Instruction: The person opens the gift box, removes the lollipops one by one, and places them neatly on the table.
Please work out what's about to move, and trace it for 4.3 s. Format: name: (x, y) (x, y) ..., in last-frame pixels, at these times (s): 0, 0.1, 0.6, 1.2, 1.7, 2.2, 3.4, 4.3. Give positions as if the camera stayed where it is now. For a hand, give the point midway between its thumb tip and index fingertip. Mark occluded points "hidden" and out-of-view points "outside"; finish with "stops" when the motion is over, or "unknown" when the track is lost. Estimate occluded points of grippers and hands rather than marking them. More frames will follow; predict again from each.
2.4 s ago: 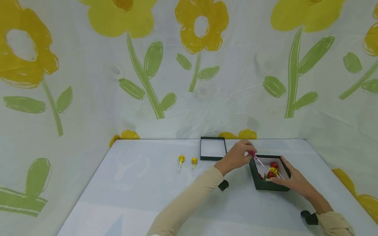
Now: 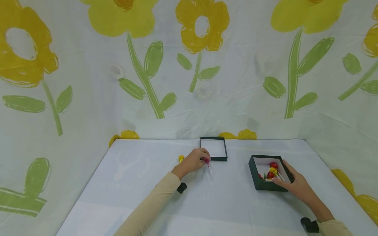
left hand: (207, 163) (207, 163) (207, 165) (207, 167) (207, 161) (214, 158) (261, 167) (265, 180)

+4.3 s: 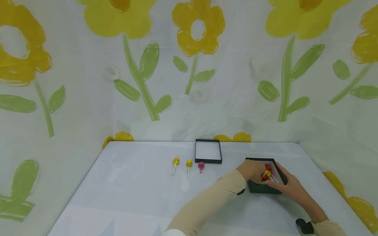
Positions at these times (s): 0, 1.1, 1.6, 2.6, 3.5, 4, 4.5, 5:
red lollipop: hidden (253, 164) (242, 163) (225, 166) (215, 169) stops
left hand: (259, 182) (256, 165) (243, 164) (227, 167) (216, 169) stops

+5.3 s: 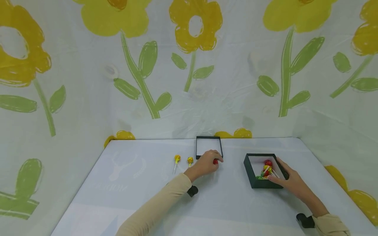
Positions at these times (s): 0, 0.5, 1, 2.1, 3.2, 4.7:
green lollipop: (260, 177) (260, 177) (260, 177) hidden hidden (242, 166)
left hand: (219, 164) (233, 163) (250, 164) (264, 177) (259, 174) (241, 171)

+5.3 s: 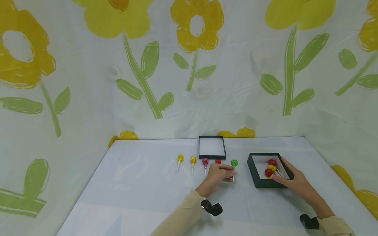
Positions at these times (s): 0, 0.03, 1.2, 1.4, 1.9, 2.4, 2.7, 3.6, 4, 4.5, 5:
left hand: (234, 172) (234, 172) (233, 168) (233, 169) (233, 168) (239, 163) (247, 162) (272, 167) (275, 173) (271, 175) (271, 175)

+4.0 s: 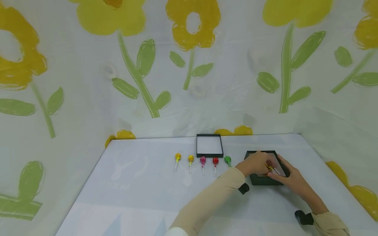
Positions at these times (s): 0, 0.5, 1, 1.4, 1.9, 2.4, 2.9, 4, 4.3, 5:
red lollipop: (267, 170) (268, 168) (269, 168) (270, 168) (269, 163) (265, 159) (258, 158) (238, 173) (232, 176) (206, 177)
left hand: (272, 171) (268, 173) (268, 172) (268, 172) (269, 164) (266, 158) (259, 158) (240, 172) (235, 175) (208, 177)

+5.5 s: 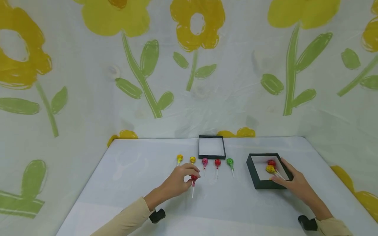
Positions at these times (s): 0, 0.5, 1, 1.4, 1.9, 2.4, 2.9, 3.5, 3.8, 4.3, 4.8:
red lollipop: (194, 181) (183, 184) (176, 186) stops
left hand: (196, 181) (184, 184) (178, 185) (175, 187) (176, 187) (173, 184) (175, 177) (198, 168) (214, 165) (234, 160) (250, 158)

